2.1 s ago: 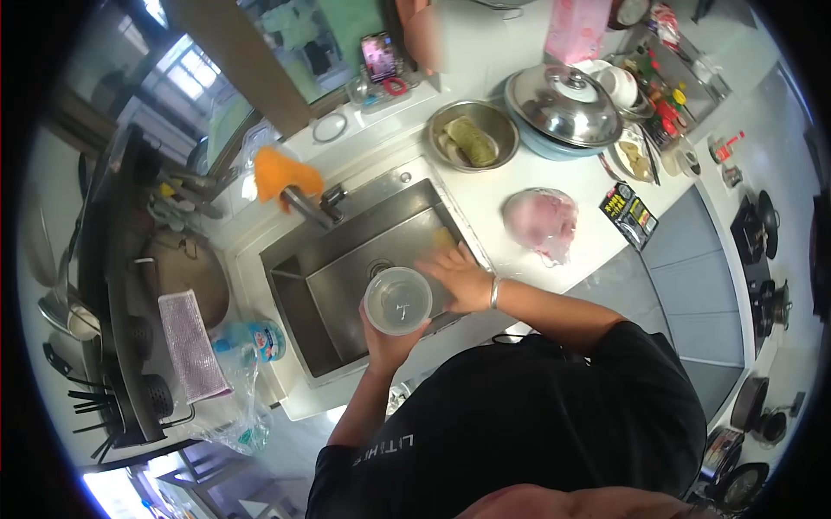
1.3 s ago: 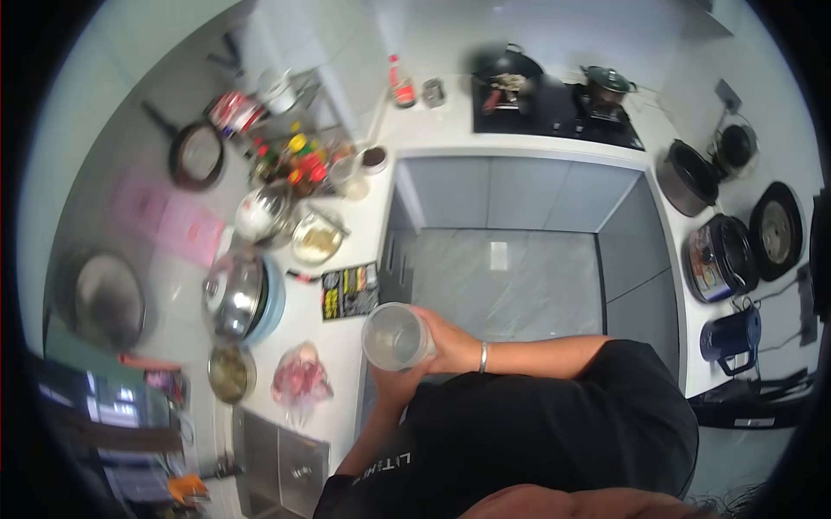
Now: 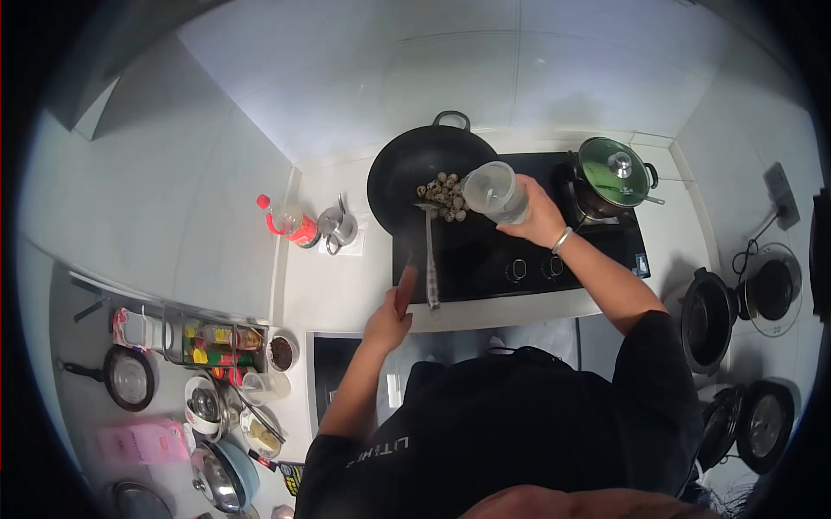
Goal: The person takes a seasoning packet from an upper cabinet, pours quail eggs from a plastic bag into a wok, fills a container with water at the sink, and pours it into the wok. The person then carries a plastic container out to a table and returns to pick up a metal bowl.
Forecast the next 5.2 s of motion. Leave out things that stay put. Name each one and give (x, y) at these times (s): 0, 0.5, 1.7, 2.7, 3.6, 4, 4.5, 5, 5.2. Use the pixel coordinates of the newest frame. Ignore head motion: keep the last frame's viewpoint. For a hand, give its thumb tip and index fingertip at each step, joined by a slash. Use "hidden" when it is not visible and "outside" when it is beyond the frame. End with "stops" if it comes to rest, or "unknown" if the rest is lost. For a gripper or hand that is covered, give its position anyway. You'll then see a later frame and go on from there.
clear plastic cup container: (496, 193) (501, 178) (502, 161) (501, 170) (544, 187) (542, 196) (540, 185) (521, 165) (517, 162)
left hand: (409, 316)/(393, 286) (375, 305)/(371, 274) (536, 285)/(539, 254) (536, 272)/(519, 244) (522, 277)/(533, 265) (524, 276)/(523, 262) (528, 276)/(523, 253) (515, 299)/(514, 281) (478, 317)/(476, 307)
right hand: (504, 226)/(516, 177) (520, 214)/(523, 168) (522, 195)/(518, 146) (516, 209)/(521, 158) (532, 216)/(539, 166) (535, 227)/(538, 175) (535, 204)/(534, 166) (531, 170)/(517, 139) (525, 183)/(520, 138)

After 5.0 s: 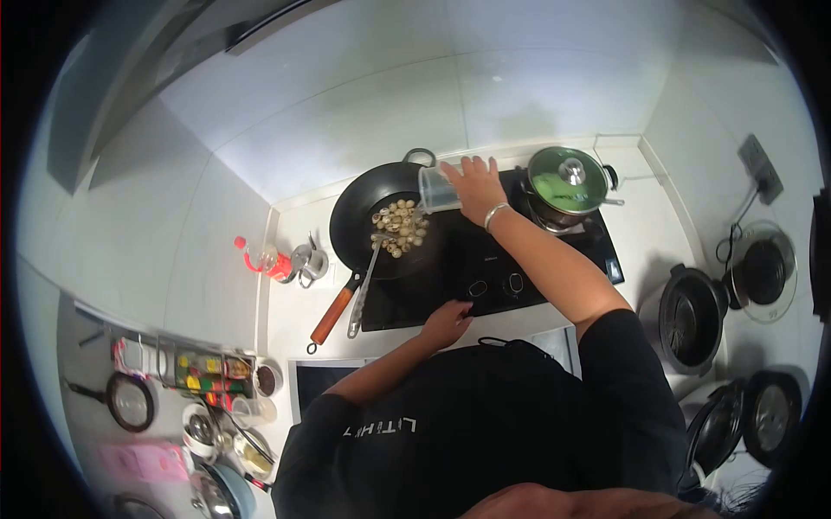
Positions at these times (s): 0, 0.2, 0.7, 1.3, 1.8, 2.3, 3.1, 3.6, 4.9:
clear plastic cup container: (440, 189) (439, 187) (425, 205) (394, 236) (357, 223) (269, 355) (296, 328) stops
large domed steel lid: (212, 497) (212, 497) (212, 497) (212, 497) (212, 497) (212, 497) (212, 497) (212, 497) outside
left hand: (469, 319)/(468, 302) (436, 339)/(435, 329) (394, 390)/(392, 383) (300, 450)/(297, 441) (228, 466)/(223, 462) (232, 458)/(227, 454) (231, 470)/(225, 466) (231, 515)/(205, 508) outside
right hand: (465, 192)/(447, 164) (459, 205)/(450, 163) (462, 221)/(432, 175) (425, 242)/(410, 196) (357, 227)/(390, 191) (286, 368)/(281, 337) (315, 344)/(320, 314) (312, 386)/(305, 363) (248, 465)/(240, 462)

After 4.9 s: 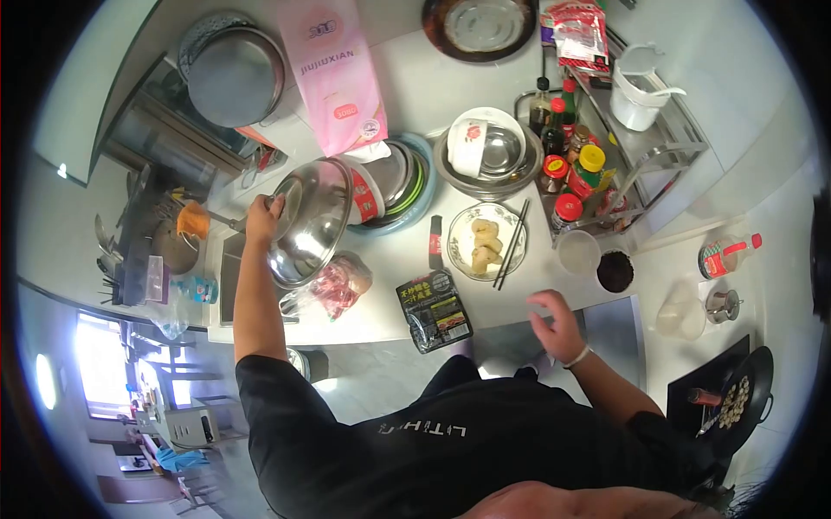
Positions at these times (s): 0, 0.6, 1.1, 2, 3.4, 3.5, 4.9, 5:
large domed steel lid: (309, 222) (248, 266) (246, 276) (256, 269) (283, 239) (282, 243) (248, 283) (249, 281)
white plastic tub with red label: (362, 192) (346, 194) (371, 229) (352, 247) (613, 371) (611, 366) (349, 290) (349, 290)
clear round plastic lid: (388, 175) (388, 175) (388, 175) (349, 185) (647, 339) (648, 329) (359, 262) (366, 268)
left hand: (281, 195)/(269, 203) (222, 249)/(220, 250) (219, 263)/(216, 265) (228, 257)/(227, 259) (250, 219)/(251, 222) (253, 216)/(253, 218) (216, 275)/(215, 277) (217, 272)/(216, 275)
right hand: (535, 317)/(534, 300) (370, 179)/(376, 174) (361, 182)/(366, 179) (358, 186)/(361, 192) (647, 376)/(649, 376) (647, 370)/(651, 369) (391, 278)/(393, 280) (404, 276)/(403, 286)

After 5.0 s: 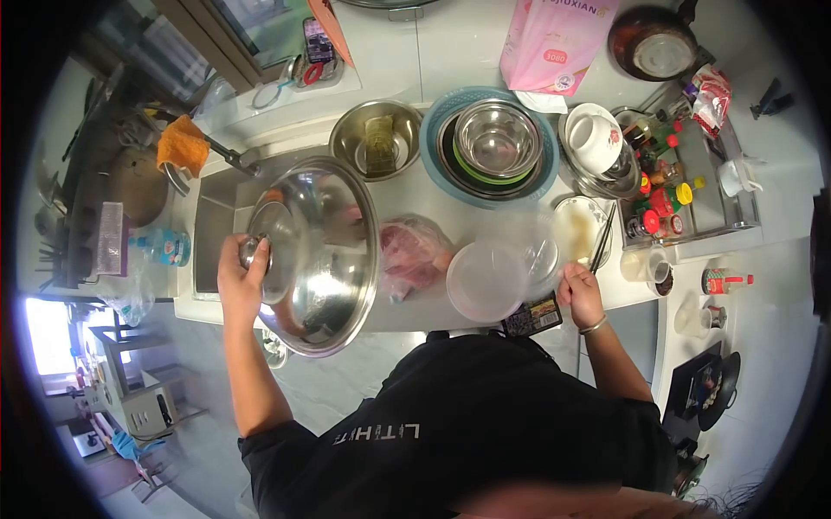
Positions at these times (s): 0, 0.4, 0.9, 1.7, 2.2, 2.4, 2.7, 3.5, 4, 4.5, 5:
large domed steel lid: (312, 256) (315, 249) (325, 253) (268, 310) (251, 357) (254, 345) (286, 287) (490, 150) stops
clear round plastic lid: (522, 256) (495, 286) (483, 289) (483, 289) (483, 289) (483, 289) (483, 289) (483, 289) (483, 289) (498, 288) (491, 282)
deep steel bowl: (499, 139) (499, 139) (497, 137) (379, 139) (287, 230) (307, 209) (413, 204) (608, 330) (611, 300) (592, 263) (594, 266)
left hand: (262, 242)/(255, 247) (268, 235)/(261, 236) (280, 240)/(269, 239) (221, 315)/(214, 316) (207, 365)/(205, 370) (211, 353)/(207, 357) (248, 281)/(234, 276) (518, 128)/(502, 113) (481, 209)/(467, 184) (486, 272)/(471, 247) (469, 276)/(474, 257)
right hand: (564, 270)/(557, 280) (533, 288)/(535, 305) (508, 177)/(503, 160) (395, 142)/(396, 132) (308, 201)/(301, 213) (331, 181)/(324, 191) (461, 176)/(439, 173) (660, 338)/(652, 323) (664, 309)/(654, 293) (650, 268)/(636, 253) (647, 276)/(633, 259)

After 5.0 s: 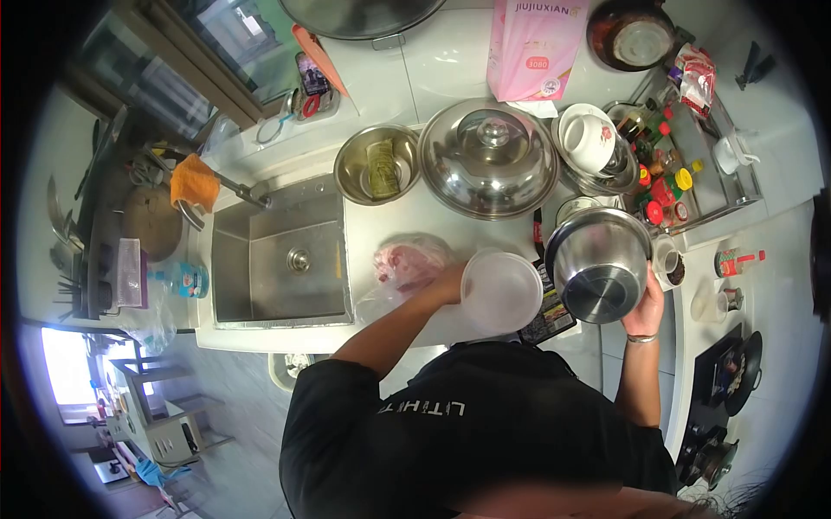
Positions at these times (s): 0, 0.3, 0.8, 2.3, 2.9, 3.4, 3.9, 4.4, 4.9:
white plastic tub with red label: (501, 292) (447, 277) (349, 333) (224, 486) (168, 463) (128, 416) (115, 389) (118, 402) (111, 397)
clear round plastic lid: (501, 291) (434, 281) (331, 356) (222, 484) (168, 463) (127, 415) (115, 389) (117, 402) (111, 397)
deep steel bowl: (599, 263) (593, 256) (488, 264) hidden hidden hidden hidden hidden hidden
left hand: (478, 287)/(482, 268) (408, 277)/(406, 257) (323, 360)/(312, 337) (237, 498)/(233, 491) (176, 470)/(179, 468) (135, 420)/(140, 416) (124, 393)/(129, 394) (125, 408)/(128, 406) (120, 399)/(124, 402)
right hand: (650, 267)/(634, 252) (640, 273)/(628, 254) (496, 306)/(494, 302) (214, 461)/(218, 462) (167, 447)/(170, 445) (134, 397)/(136, 392) (129, 345)/(131, 343) (130, 342)/(132, 339) (146, 364)/(149, 362)

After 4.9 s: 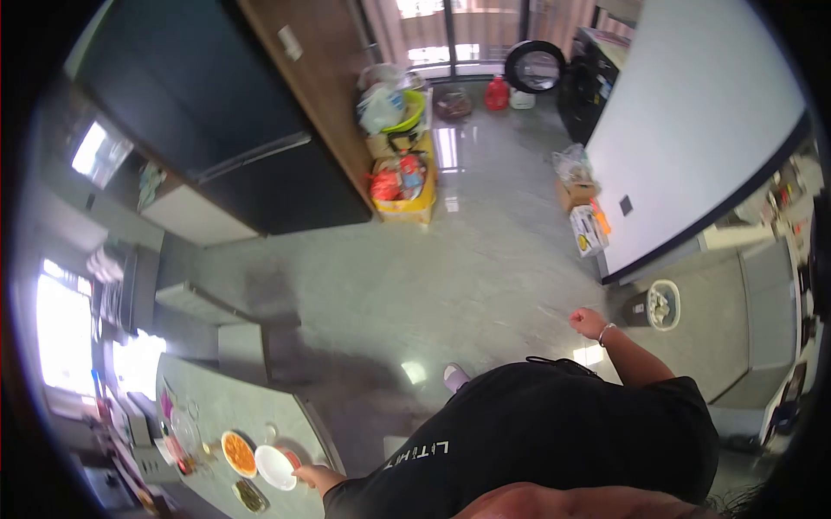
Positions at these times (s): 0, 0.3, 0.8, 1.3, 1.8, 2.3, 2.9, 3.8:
white plastic tub with red label: (278, 466) (302, 473) hidden hidden hidden hidden hidden hidden
clear round plastic lid: (275, 467) (299, 473) hidden hidden hidden hidden hidden hidden
deep steel bowl: hidden hidden (772, 213) (772, 213) (772, 213) (772, 213) (778, 217) (792, 235)
left hand: (288, 461)/(290, 465) (435, 348)/(421, 349) (617, 312)/(609, 302) (723, 284)/(721, 283) (730, 296)/(726, 296) (772, 247)/(770, 249) (774, 221)/(774, 223) (788, 236)/(789, 240)
right hand: (571, 324)/(572, 321) (638, 365)/(638, 362) (696, 390)/(694, 391) (713, 406)/(711, 407) (753, 373)/(751, 375) (769, 285)/(766, 286) (767, 317)/(765, 320) unknown

